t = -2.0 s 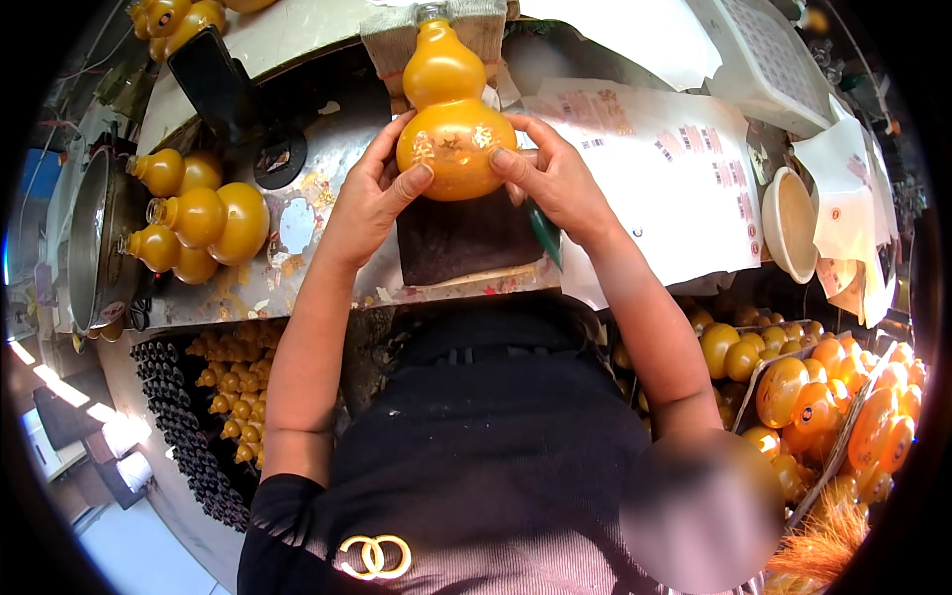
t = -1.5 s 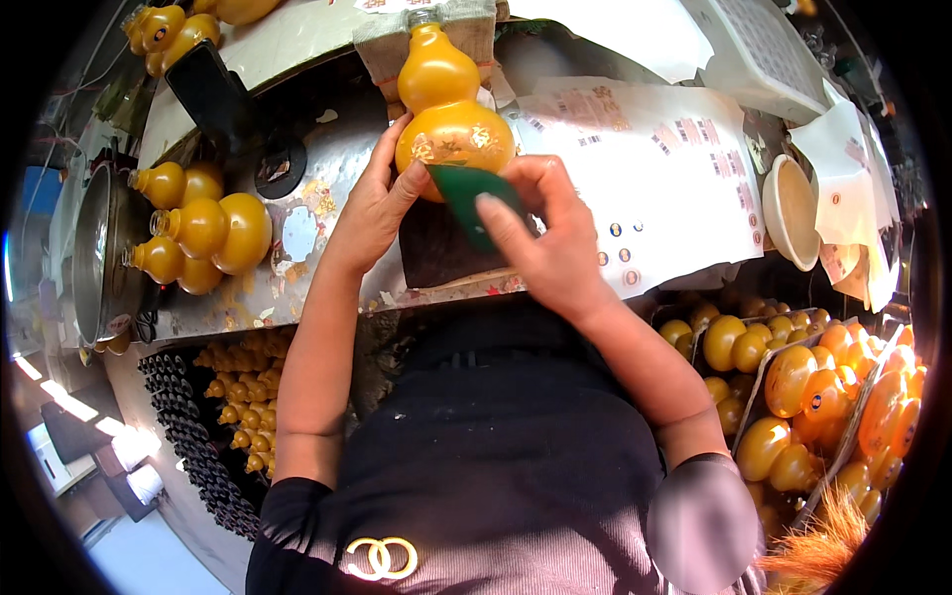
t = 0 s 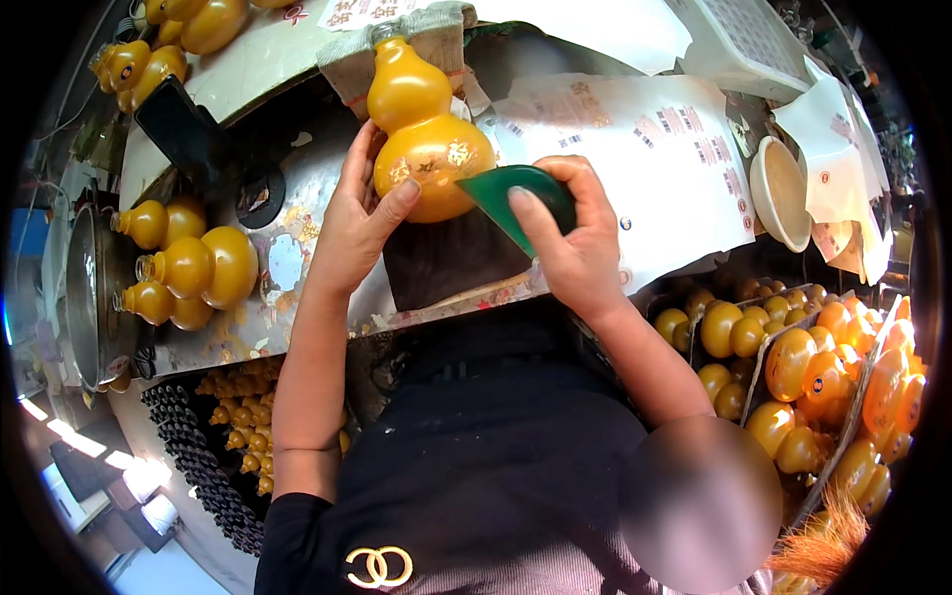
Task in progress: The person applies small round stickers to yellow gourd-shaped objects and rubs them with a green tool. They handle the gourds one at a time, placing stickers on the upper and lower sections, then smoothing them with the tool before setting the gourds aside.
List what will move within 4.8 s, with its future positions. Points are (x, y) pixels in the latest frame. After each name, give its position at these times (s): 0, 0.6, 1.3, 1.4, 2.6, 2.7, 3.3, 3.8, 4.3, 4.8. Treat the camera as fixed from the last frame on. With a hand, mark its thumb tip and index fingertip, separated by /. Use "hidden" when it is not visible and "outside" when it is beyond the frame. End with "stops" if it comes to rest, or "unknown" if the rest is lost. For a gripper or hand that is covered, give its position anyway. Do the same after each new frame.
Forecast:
green plastic scraper: (516, 202) (536, 208) (531, 223) (532, 220) (533, 201) (531, 203) (528, 212) (528, 218) (538, 235) (543, 219)
left hand: (414, 179)/(384, 125) (399, 156)/(399, 130) (386, 167)/(392, 138) (384, 168)/(391, 139) (412, 148)/(396, 123) (410, 141)/(397, 120) (391, 125)/(393, 109) (375, 152)/(383, 130) (376, 156)/(397, 136) (364, 159)/(394, 137)
right hand: (521, 193)/(534, 174) (459, 146)/(467, 133) (473, 149)/(459, 142) (476, 152)/(461, 141) (456, 134)/(449, 141) (460, 128)/(450, 140) (466, 126)/(455, 143) (472, 129)/(455, 147) (475, 169)/(461, 138) (486, 155)/(465, 140)

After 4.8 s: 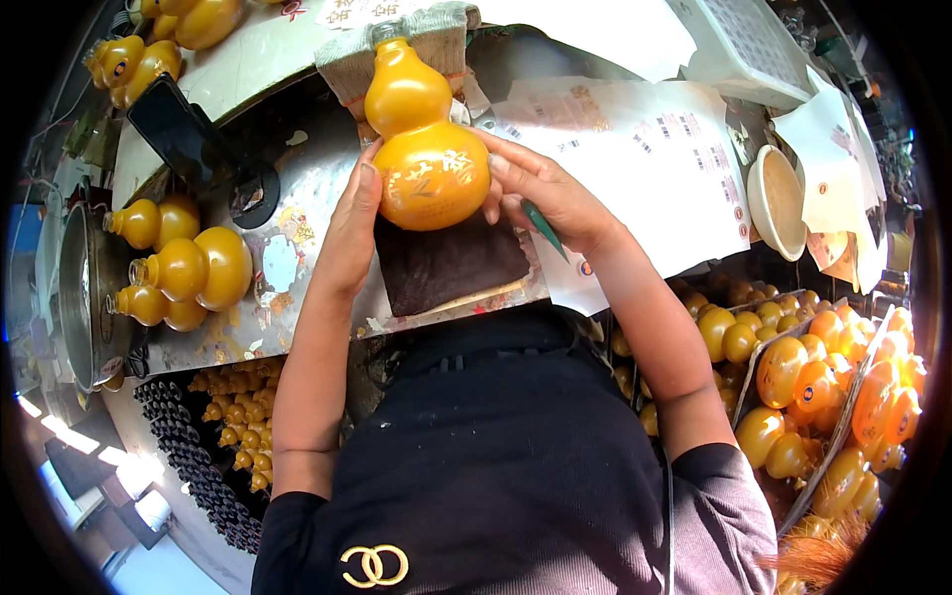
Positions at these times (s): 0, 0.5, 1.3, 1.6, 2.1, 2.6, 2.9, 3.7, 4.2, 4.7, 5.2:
green plastic scraper: (541, 228) (535, 222) (549, 170) (442, 149) (480, 143) (495, 156) (543, 167) (386, 226) (414, 95) (449, 95) (485, 234)
left hand: (362, 163)/(392, 138) (371, 173)/(387, 140) (389, 147)/(410, 130) (383, 145)/(408, 130) (386, 143)/(391, 119) (364, 140)/(401, 125) (369, 141)/(408, 130) (382, 139)/(422, 136) (374, 141)/(414, 128) (376, 157)/(404, 134) (350, 117)/(347, 81)
right hand: (487, 163)/(465, 144) (487, 146)/(461, 139) (555, 123)/(521, 132) (440, 142)/(439, 106) (483, 127)/(490, 99) (498, 141)/(531, 117) (520, 173)/(559, 152) (410, 258)/(381, 247) (406, 100)/(413, 65) (448, 99)/(458, 71) (516, 230)/(508, 225)

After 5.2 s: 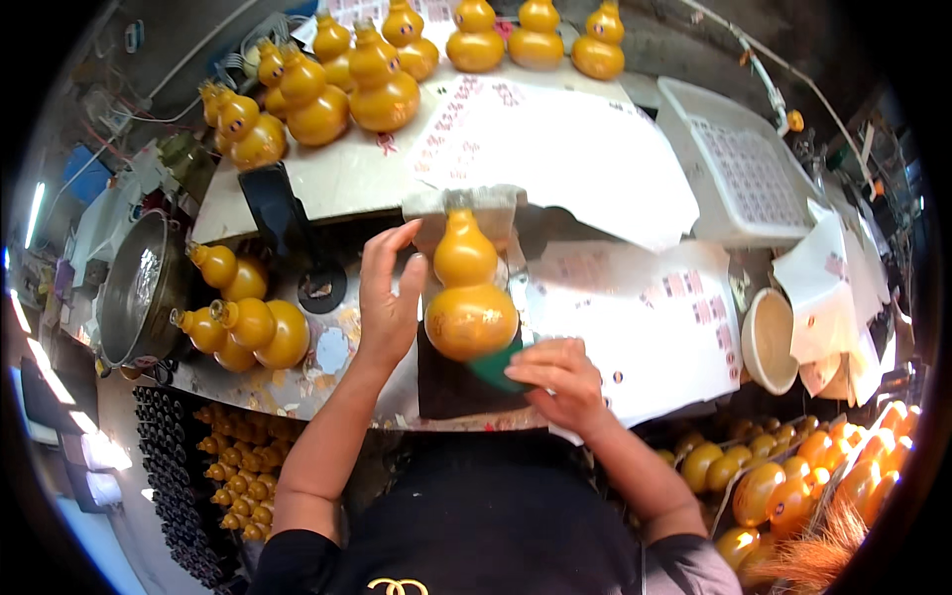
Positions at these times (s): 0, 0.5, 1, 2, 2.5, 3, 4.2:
yellow gourd-shaped bottle: (469, 295) (469, 315) (163, 159) (226, 125) (232, 125) (215, 122) hidden
green plastic scraper: (501, 367) (575, 337) (576, 332) (575, 321) (576, 326) (575, 335) (743, 234)
left hand: (418, 260)/(419, 228) (467, 239)/(451, 229) (128, 128)/(124, 136) (219, 85)/(215, 76) (214, 85)/(210, 85) (196, 96)/(193, 96) (352, 392)/(362, 340)
right hand: (525, 368)/(518, 364) (577, 348)/(587, 332) (591, 329)/(596, 314) (586, 320)/(587, 301) (589, 324)/(590, 302) (589, 329)/(589, 317) (736, 197)/(740, 201)

